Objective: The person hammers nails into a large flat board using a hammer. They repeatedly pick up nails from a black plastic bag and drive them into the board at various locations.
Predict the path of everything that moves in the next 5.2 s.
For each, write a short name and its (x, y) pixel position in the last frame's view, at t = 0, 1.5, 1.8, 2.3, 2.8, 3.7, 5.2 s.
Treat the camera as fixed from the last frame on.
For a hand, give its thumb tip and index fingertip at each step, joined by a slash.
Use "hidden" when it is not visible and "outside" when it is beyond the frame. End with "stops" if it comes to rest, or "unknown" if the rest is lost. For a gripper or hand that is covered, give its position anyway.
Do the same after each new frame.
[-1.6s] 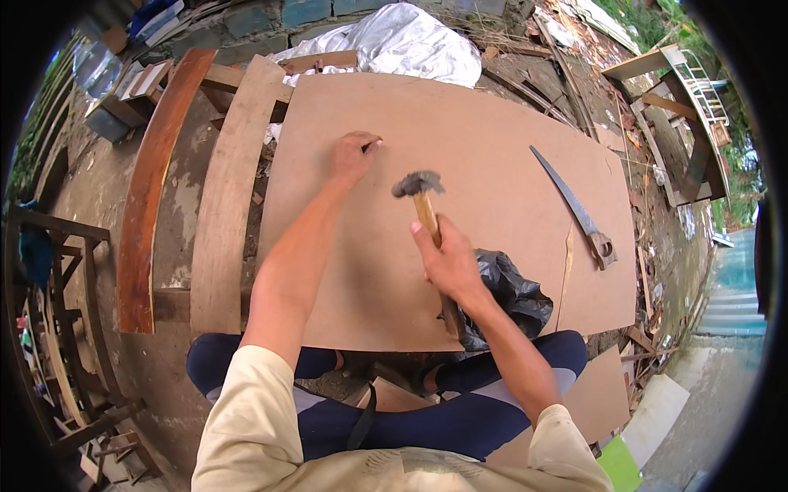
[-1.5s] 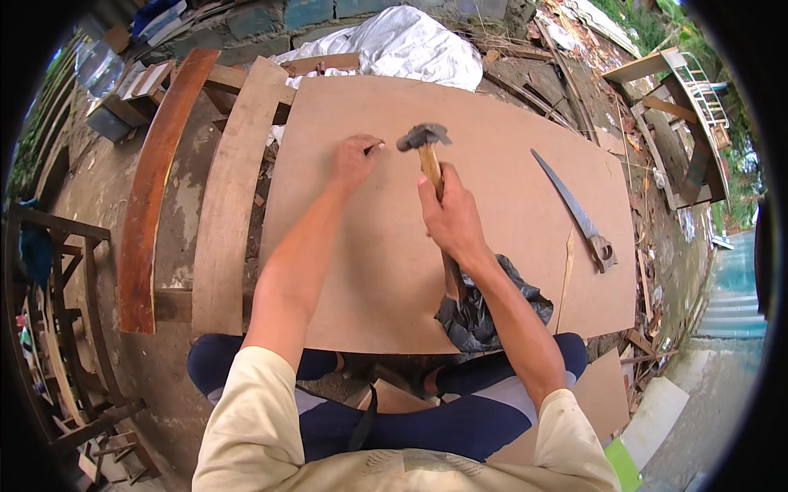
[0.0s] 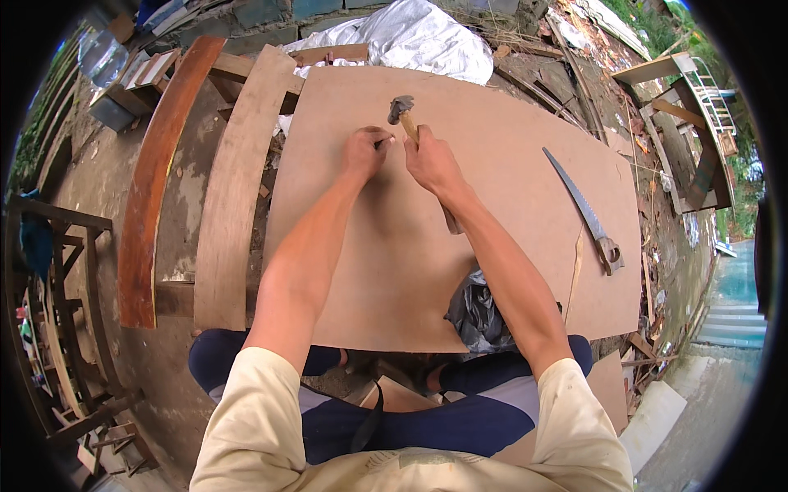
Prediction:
claw hammer with wooden handle: (416, 140) (419, 135) (420, 145) (417, 154) (424, 133) (421, 148) (443, 165)
left hand: (391, 140)/(390, 136) (368, 170)/(364, 147) stops
right hand: (407, 138)/(419, 138) (409, 138)/(421, 133) (411, 147)/(422, 141) (409, 153)/(420, 147) (413, 127)/(425, 132) (410, 142)/(423, 146) (434, 155)/(442, 173)

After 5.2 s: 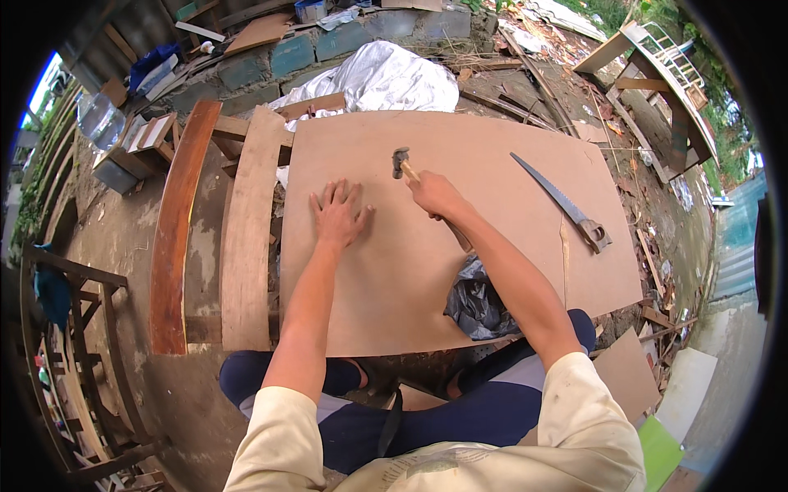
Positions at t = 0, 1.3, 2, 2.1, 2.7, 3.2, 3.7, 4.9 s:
claw hammer with wooden handle: (420, 187) (533, 264) (520, 267) (522, 264) (508, 268) (517, 260) (518, 259) (528, 262)
left hand: (365, 206)/(357, 184) (403, 199)/(377, 172) (392, 165)/(365, 143) (395, 177)/(370, 153) (494, 313)/(499, 306) (476, 291)/(477, 287) (481, 291)/(480, 283) (369, 145)/(363, 142)
right hand: (410, 179)/(421, 194) (520, 259)/(525, 272) (508, 263)/(514, 276) (510, 260)/(514, 272) (497, 265)/(502, 271) (507, 255)/(516, 263) (506, 254)/(513, 260) (514, 255)/(515, 264)

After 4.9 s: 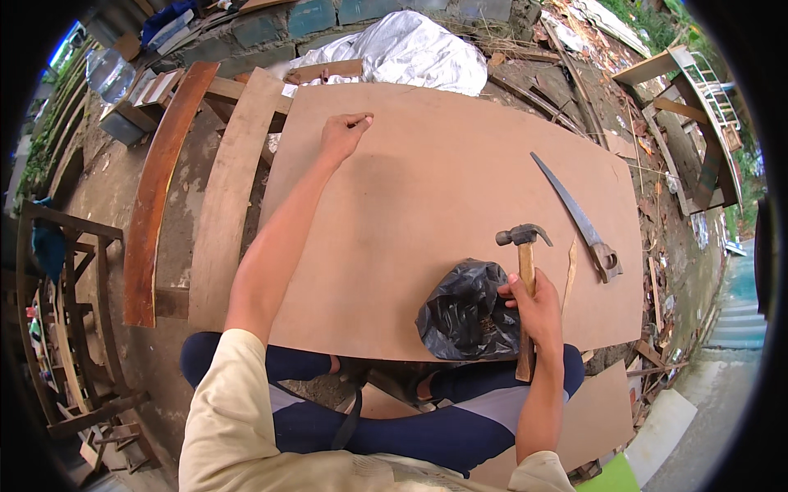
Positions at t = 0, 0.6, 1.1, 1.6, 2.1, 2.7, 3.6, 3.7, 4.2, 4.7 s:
claw hammer with wooden handle: (527, 284) (521, 284) (485, 230) (442, 198) (443, 196) (443, 171) (405, 120) (403, 129) stops
right hand: (512, 273)/(511, 282) (506, 276)/(508, 289) (464, 217)/(472, 234) (427, 190)/(441, 202) (428, 186)/(441, 199) (427, 163)/(441, 175) (392, 117)/(407, 122) (392, 125)/(406, 129) stops

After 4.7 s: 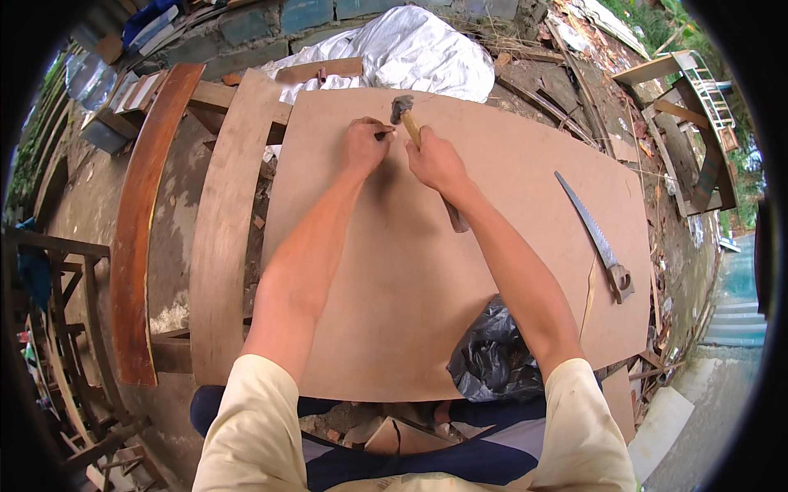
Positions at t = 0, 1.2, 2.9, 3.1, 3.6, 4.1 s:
claw hammer with wooden handle: (420, 145) (424, 137) (532, 306) (535, 305) (546, 311) (563, 318)
left hand: (392, 136)/(389, 129) (381, 155)/(377, 138) (386, 166)/(377, 138) (393, 193)/(380, 161) (416, 287)/(394, 245) (420, 333)/(426, 297)
right hand: (407, 141)/(422, 145) (411, 144)/(426, 143) (519, 303)/(527, 308) (522, 301)/(529, 313) (537, 308)/(539, 316) (556, 313)/(554, 321)

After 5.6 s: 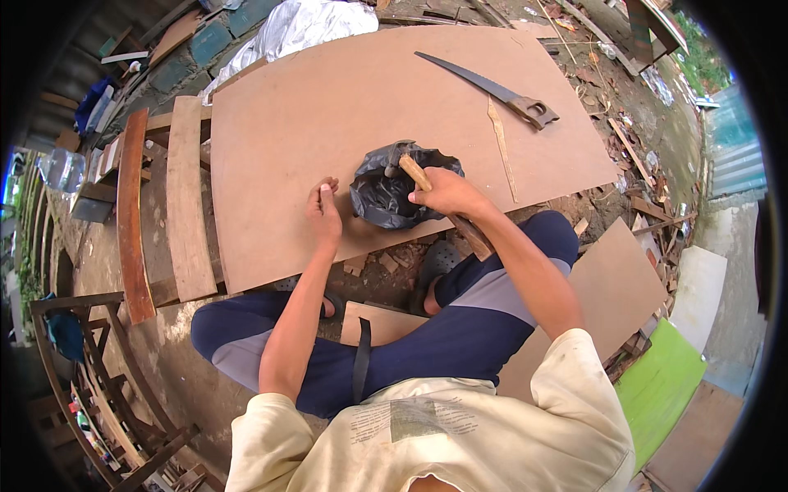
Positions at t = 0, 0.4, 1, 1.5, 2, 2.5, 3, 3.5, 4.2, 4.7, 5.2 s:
claw hammer with wooden handle: (431, 192) (439, 165) (433, 165) (440, 165) (443, 163) (441, 162) (442, 160) (440, 156) (399, 206) (411, 170) (423, 164)
black plastic bag of nails: (401, 186) (412, 175) (415, 175) (421, 175) (424, 173) (424, 173) (424, 173) (420, 175) (420, 175) (449, 155) (462, 147)
small metal nail: hidden hidden hidden hidden hidden hidden hidden (406, 166) (331, 189) (379, 199) (364, 175)
left hand: (335, 185)/(337, 178) (385, 187)/(382, 168) (401, 185)/(397, 183) (401, 173)/(398, 174) (400, 176)/(403, 173) (405, 178)/(406, 172) (408, 167)/(405, 164) (400, 168)/(397, 168) (330, 189)/(329, 185) (376, 199)/(374, 197) (362, 180)/(358, 170)
right hand: (409, 197)/(426, 190) (426, 178)/(440, 166) (432, 177)/(440, 166) (437, 179)/(447, 166) (440, 174)/(448, 161) (439, 174)/(448, 163) (439, 173)/(450, 161) (416, 164)/(426, 159) (378, 218)/(388, 212) (395, 174)/(403, 168) (409, 168)/(414, 158)

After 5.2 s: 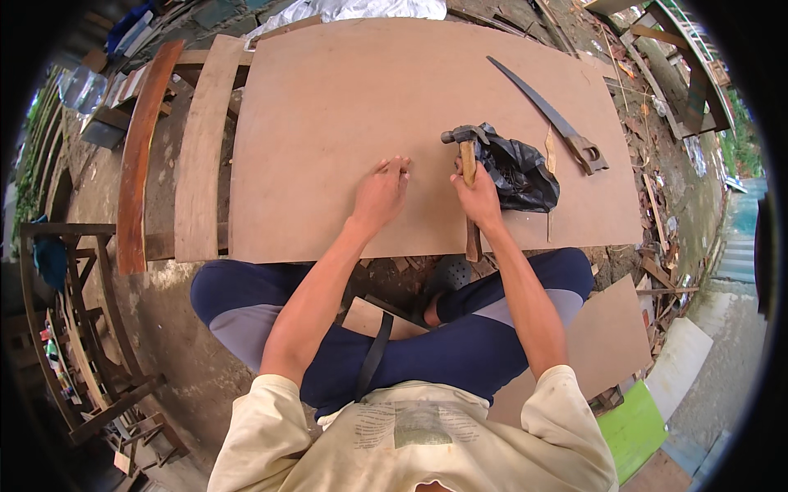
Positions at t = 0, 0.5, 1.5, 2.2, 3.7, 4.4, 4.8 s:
claw hammer with wooden handle: (469, 176) (460, 178) (454, 179) (457, 177) (433, 163) (432, 155) (431, 157)
small metal nail: (405, 171) (404, 155) (400, 141) (400, 150) (402, 142) stops
left hand: (402, 175)/(400, 164) (400, 153)/(398, 146) (399, 140)/(397, 127) (396, 152)/(394, 148) (404, 142)/(400, 139) stops
right hand: (454, 176)/(460, 167) (445, 177)/(451, 173) (439, 178)/(448, 177) (449, 181)/(451, 172) (419, 156)/(435, 162) (420, 151)/(435, 156) (416, 158)/(430, 160)

